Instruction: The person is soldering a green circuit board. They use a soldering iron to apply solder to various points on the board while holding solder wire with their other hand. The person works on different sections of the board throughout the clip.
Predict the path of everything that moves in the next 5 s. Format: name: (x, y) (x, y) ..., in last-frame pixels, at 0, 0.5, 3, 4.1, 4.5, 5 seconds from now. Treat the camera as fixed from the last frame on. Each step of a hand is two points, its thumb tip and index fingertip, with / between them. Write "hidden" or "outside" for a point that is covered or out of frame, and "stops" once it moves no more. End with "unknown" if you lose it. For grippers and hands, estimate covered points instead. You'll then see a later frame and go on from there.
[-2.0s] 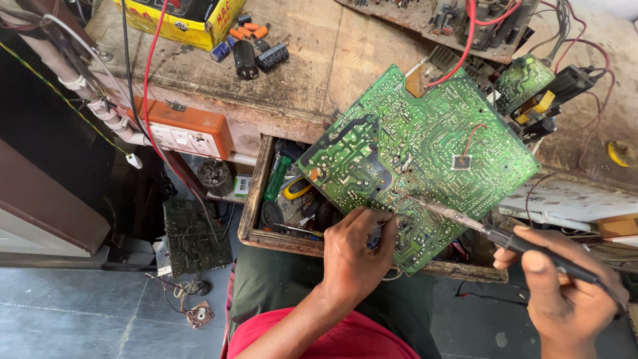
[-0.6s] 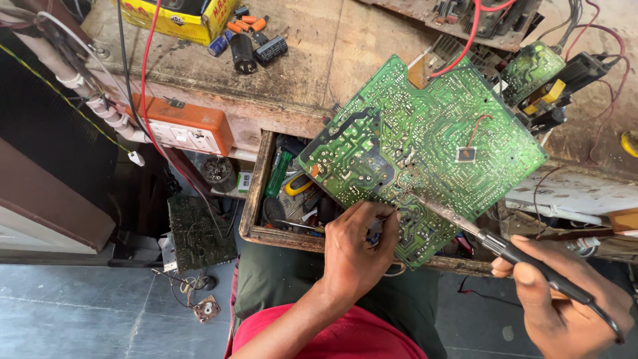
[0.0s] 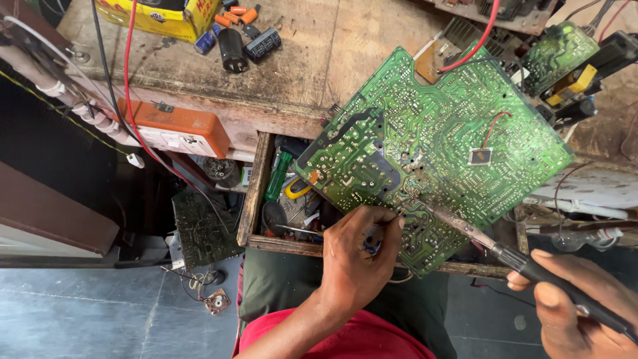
black-handled soldering iron: (518, 260) (512, 268) (567, 261) (509, 253) (515, 250) (511, 253)
small blue and white spool of solder wick: (372, 242) (370, 240) (283, 297) (371, 243) stops
left hand: (399, 219)/(392, 218) (399, 222)/(391, 219) (310, 272)/(299, 274) (396, 222)/(393, 218) stops
right hand: (542, 284)/(545, 249) (540, 293)/(540, 262) (595, 300)/(587, 272) (534, 270)/(538, 246) (536, 262)/(542, 238) (539, 264)/(540, 245)

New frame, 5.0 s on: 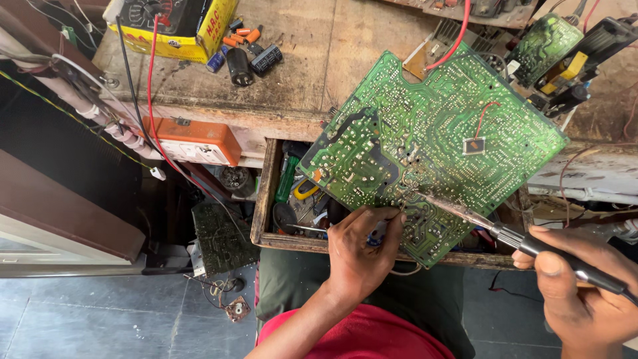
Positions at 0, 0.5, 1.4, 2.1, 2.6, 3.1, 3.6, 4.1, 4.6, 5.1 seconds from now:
black-handled soldering iron: (514, 239) (515, 236) (513, 238) (511, 235) (510, 240) (507, 240) (571, 197) (510, 106) (507, 108) (502, 107)
small blue and white spool of solder wick: (375, 237) (374, 235) (375, 235) (376, 233) (376, 233) (372, 231) (271, 259) (205, 278) (257, 261) (332, 238)
left hand: (400, 216)/(396, 214) (400, 215)/(395, 211) (400, 214)/(397, 210) (401, 214)/(397, 210) (400, 215)/(396, 211) (403, 214)/(397, 210) (190, 289)/(191, 289) (209, 261)/(216, 265) (330, 260)/(325, 256) (350, 225)/(347, 219)
right hand: (542, 247)/(544, 229) (548, 243)/(544, 230) (542, 241)/(543, 222) (537, 241)/(540, 222) (533, 245)/(537, 225) (532, 249)/(534, 228) outside/(607, 190) (535, 52)/(525, 93) (530, 58)/(522, 97) (527, 53)/(521, 95)

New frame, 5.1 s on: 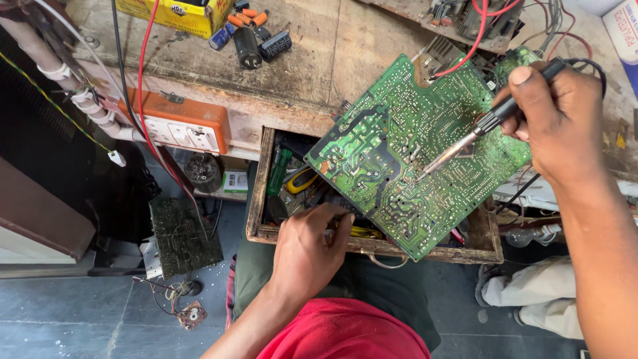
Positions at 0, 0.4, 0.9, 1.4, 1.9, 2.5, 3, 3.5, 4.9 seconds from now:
black-handled soldering iron: (490, 119) (482, 112) (473, 115) (466, 112) (476, 115) (464, 117) (475, 120) (462, 120) (533, 190)
small blue and white spool of solder wick: (330, 232) (332, 223) (331, 222) (330, 221) (330, 221) (330, 221) (330, 222) (329, 222) (382, 222)
left hand: (349, 219)/(345, 214) (355, 207)/(347, 207) (355, 208)/(348, 204) (355, 207)/(347, 203) (355, 208)/(346, 204) (355, 207)/(346, 203) (355, 207)/(347, 203) (354, 208)/(346, 203) (403, 209)/(397, 207)
right hand: (518, 74)/(505, 110) (496, 64)/(490, 97) (485, 67)/(483, 95) (472, 70)/(475, 93) (484, 71)/(485, 99) (471, 79)/(470, 94) (484, 69)/(484, 93) (471, 77)/(468, 91) (584, 203)/(566, 198)

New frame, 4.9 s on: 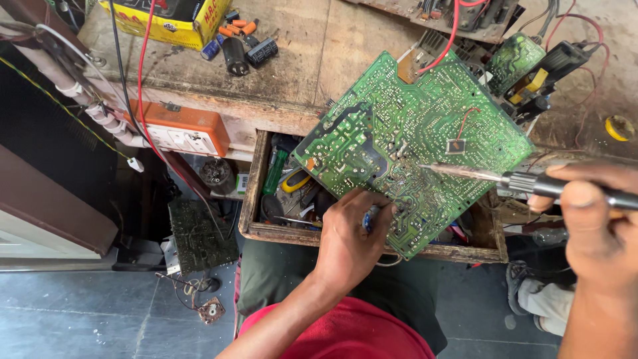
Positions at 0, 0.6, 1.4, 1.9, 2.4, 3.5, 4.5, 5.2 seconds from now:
black-handled soldering iron: (528, 183) (506, 211) (498, 206) (500, 198) (493, 201) (491, 204) (499, 198) (478, 217)
small blue and white spool of solder wick: (370, 218) (365, 214) (366, 217) (367, 216) (367, 215) (364, 217) (360, 213) (359, 211)
right hand: (581, 195)/(565, 191) (532, 212)/(533, 201) (523, 206)/(526, 198) (519, 200)/(521, 185) (511, 204)/(518, 189) (511, 207)/(517, 190) (522, 204)/(521, 190) (483, 225)/(501, 204)

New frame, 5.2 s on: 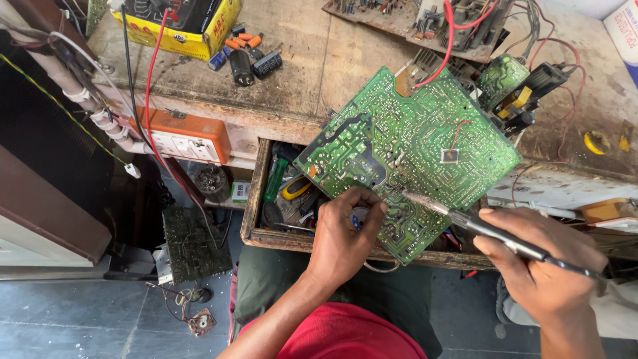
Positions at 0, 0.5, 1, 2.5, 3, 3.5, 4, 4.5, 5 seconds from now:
black-handled soldering iron: (473, 223) (437, 230) (411, 235) (553, 292) (539, 275) (517, 251) (491, 233) (488, 230) (484, 230)
small blue and white spool of solder wick: (359, 217) (269, 255) (142, 278) hidden hidden (377, 219) (364, 230) stops
left hand: (383, 204)/(378, 204) (285, 257)/(287, 252) (145, 267)/(143, 267) (571, 133)/(562, 111) unknown

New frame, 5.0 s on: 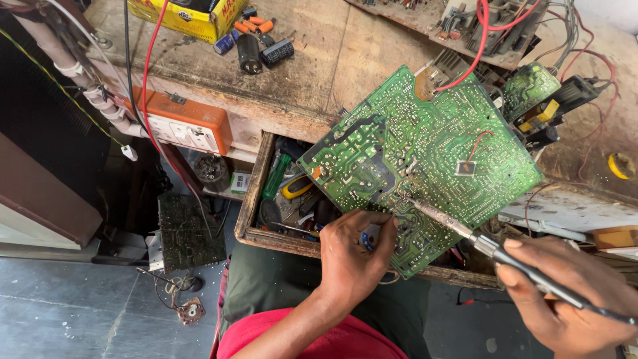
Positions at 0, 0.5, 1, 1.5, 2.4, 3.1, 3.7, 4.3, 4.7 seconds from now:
black-handled soldering iron: (495, 251) (491, 246) (496, 241) (499, 232) (496, 238) (496, 238) (503, 243) (472, 127) (456, 117)
small blue and white spool of solder wick: (369, 238) (371, 236) (370, 236) (370, 236) (368, 235) (366, 235) (364, 236) (292, 189) (292, 189)
left hand: (392, 222)/(388, 221) (394, 221)/(390, 220) (395, 220)/(389, 219) (396, 219)/(390, 220) (393, 218)/(387, 217) (392, 218)/(385, 217) (388, 219)/(384, 218) (300, 163)/(299, 168) (300, 164)/(301, 167)
right hand: (507, 258)/(521, 230) (495, 254)/(521, 231) (506, 246)/(527, 224) (510, 239)/(530, 220) (505, 242)/(526, 223) (504, 241)/(523, 223) (532, 253)/(543, 236) (482, 77)/(486, 105) (452, 69)/(467, 99)

